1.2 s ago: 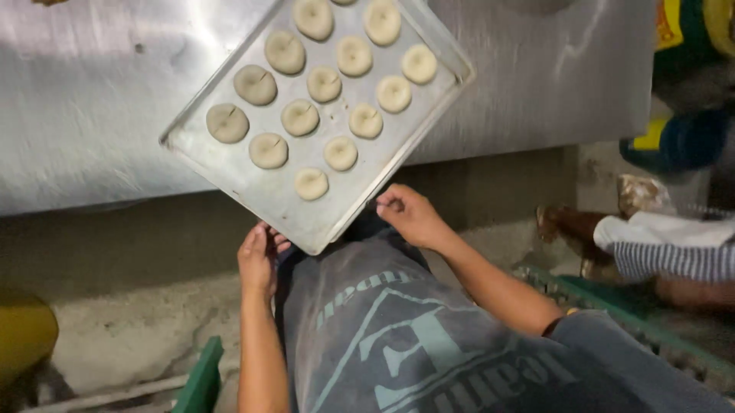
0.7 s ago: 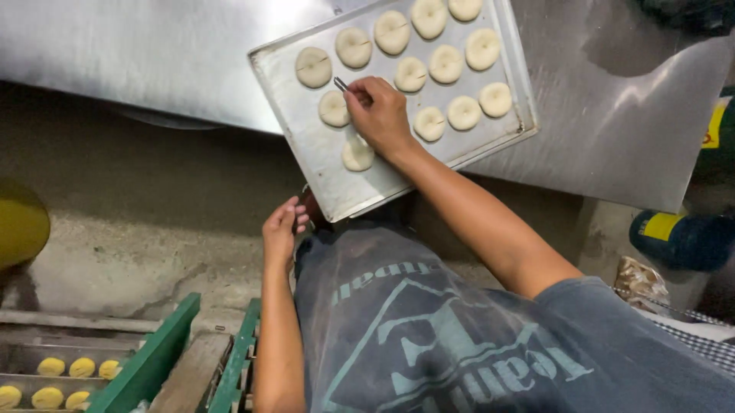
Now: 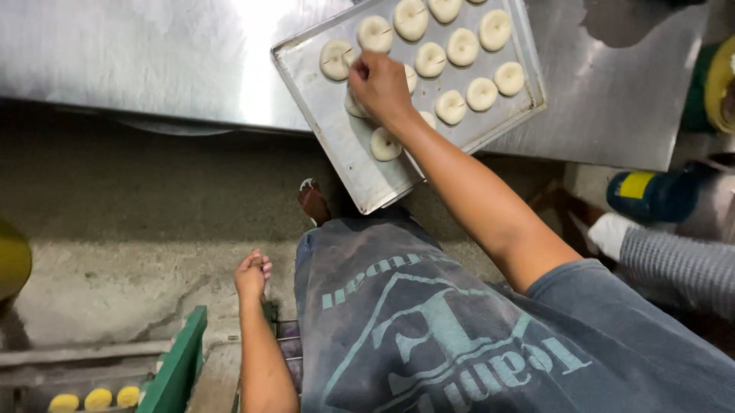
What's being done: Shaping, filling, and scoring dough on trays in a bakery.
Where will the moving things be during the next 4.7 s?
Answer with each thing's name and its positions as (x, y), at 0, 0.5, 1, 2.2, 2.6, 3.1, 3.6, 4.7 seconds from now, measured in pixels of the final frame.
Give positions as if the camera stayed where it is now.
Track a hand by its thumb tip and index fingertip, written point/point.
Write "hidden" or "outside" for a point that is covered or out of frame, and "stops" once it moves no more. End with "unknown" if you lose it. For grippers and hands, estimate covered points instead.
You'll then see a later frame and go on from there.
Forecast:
metal baking tray of dough rounds: (409, 78) (409, 78) (409, 78) (438, 27) (423, 35) (414, 28) (432, 16) (432, 16)
small metal scoring blade: (374, 137) (384, 172) (397, 145) outside (405, 48) (458, 88) outside (495, 42)
left hand: (259, 254)/(262, 249) (263, 247)/(266, 244) (278, 222)/(283, 215) (332, 132)/(332, 145) (321, 127)/(327, 149) (317, 118)/(323, 142) (289, 186)/(293, 187) (280, 239)/(284, 238)
right hand: (353, 68)/(358, 69) (387, 177)/(392, 176) (400, 155)/(404, 152) outside (413, 58)/(416, 58) (460, 96)/(464, 94) outside (497, 52)/(500, 53)

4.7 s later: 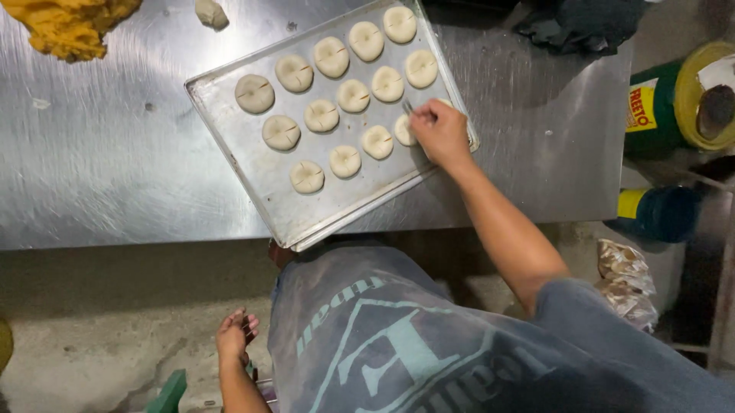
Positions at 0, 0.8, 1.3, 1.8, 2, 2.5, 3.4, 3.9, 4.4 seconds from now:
small metal scoring blade: (409, 109) (419, 136) (424, 152) (411, 3) outside (381, 53) (334, 170) (308, 7) (319, 22)
left hand: (239, 310)/(245, 308) (257, 331)/(262, 327) (231, 314)/(237, 310) (238, 322)/(244, 318) (250, 326)/(256, 323) (236, 323)/(243, 320) (212, 342)/(219, 336) (214, 376)/(220, 369) (149, 334)/(157, 338)
right hand: (412, 118)/(416, 117) (380, 54)/(381, 53) (429, 156)/(431, 154) (416, 13)/(420, 12) (411, 1)/(411, 1) (436, 122)/(436, 121) (338, 178)/(339, 172) (311, 11)/(314, 4) (326, 25)/(333, 16)

